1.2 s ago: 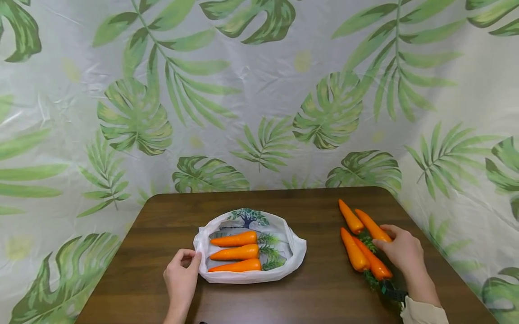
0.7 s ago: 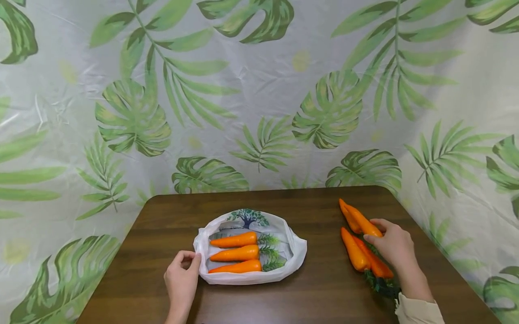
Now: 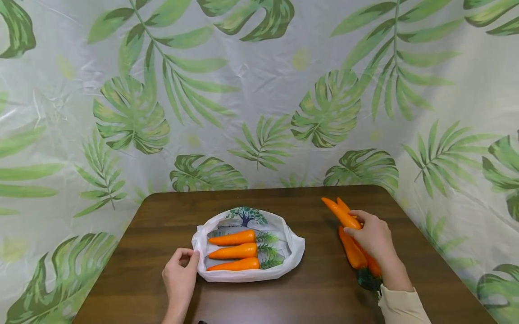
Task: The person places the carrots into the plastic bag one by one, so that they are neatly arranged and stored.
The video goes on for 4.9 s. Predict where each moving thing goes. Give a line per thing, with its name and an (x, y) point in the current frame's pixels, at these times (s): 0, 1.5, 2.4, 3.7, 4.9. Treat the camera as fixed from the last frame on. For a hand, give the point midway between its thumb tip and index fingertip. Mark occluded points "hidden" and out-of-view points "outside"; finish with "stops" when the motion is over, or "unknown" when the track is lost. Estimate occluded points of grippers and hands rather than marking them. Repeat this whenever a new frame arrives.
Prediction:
orange carrot with green leaves: (342, 215) (282, 212) (253, 219) (233, 225) (237, 227)
right hand: (349, 220) (293, 215) (266, 219) (247, 222) (246, 218)

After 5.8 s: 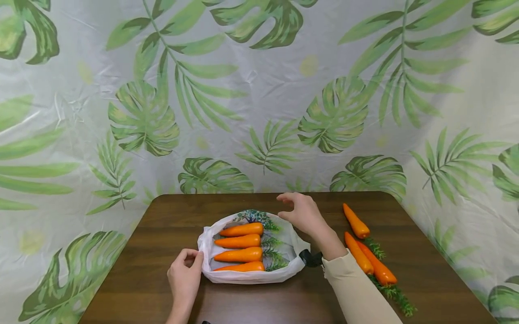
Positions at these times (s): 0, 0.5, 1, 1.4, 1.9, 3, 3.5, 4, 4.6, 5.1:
orange carrot with green leaves: (356, 221) (356, 221) (356, 221) (356, 221) (354, 218) (352, 217) (348, 214) (344, 213) (330, 210) (310, 209)
right hand: (281, 206) (307, 205) (332, 206) (346, 212) (355, 221) (358, 222) (355, 218) (349, 216) (338, 212) (319, 212)

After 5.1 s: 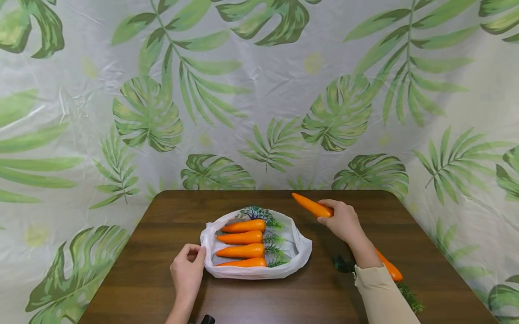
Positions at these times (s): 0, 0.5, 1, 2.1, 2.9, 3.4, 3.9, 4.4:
orange carrot with green leaves: (313, 206) (290, 209) (273, 217) (237, 226) stops
right hand: (321, 210) (300, 212) (284, 219) (249, 224) (242, 227) (245, 223) (260, 219) (276, 220)

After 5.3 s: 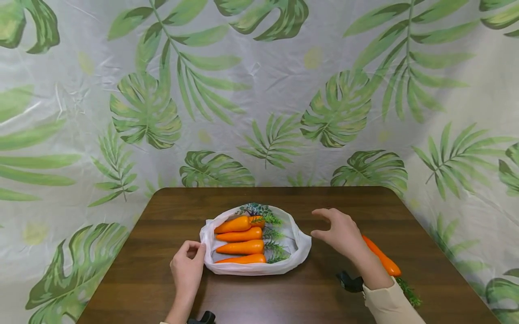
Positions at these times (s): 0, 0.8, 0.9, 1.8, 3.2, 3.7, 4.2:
orange carrot with green leaves: (360, 244) (360, 244) (360, 244) (350, 243) (345, 238) (342, 229) (329, 220)
right hand: (314, 222) (350, 240) (352, 242) (347, 249) (349, 239) (345, 231) (332, 223)

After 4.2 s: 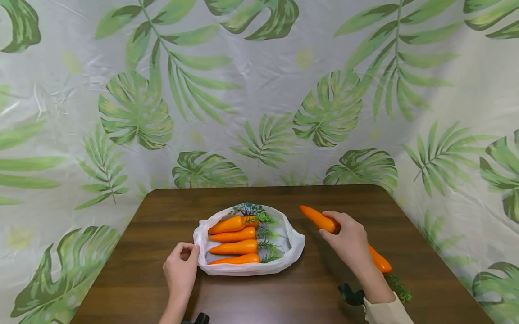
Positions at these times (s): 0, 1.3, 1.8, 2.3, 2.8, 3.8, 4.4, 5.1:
orange carrot with green leaves: (319, 220) (262, 219) (239, 228) (229, 234) (223, 239) stops
right hand: (324, 221) (268, 221) (247, 229) (236, 232) (231, 235) (234, 232) (247, 223) (267, 218)

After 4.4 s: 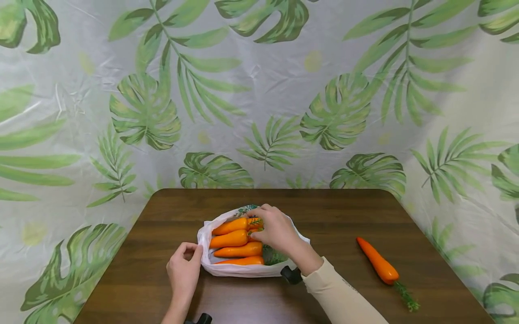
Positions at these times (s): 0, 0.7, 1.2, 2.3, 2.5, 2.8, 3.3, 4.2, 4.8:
right hand: (252, 225) (272, 220) (289, 218) (333, 228) (342, 230) (353, 237) (370, 251) (381, 264) (380, 262)

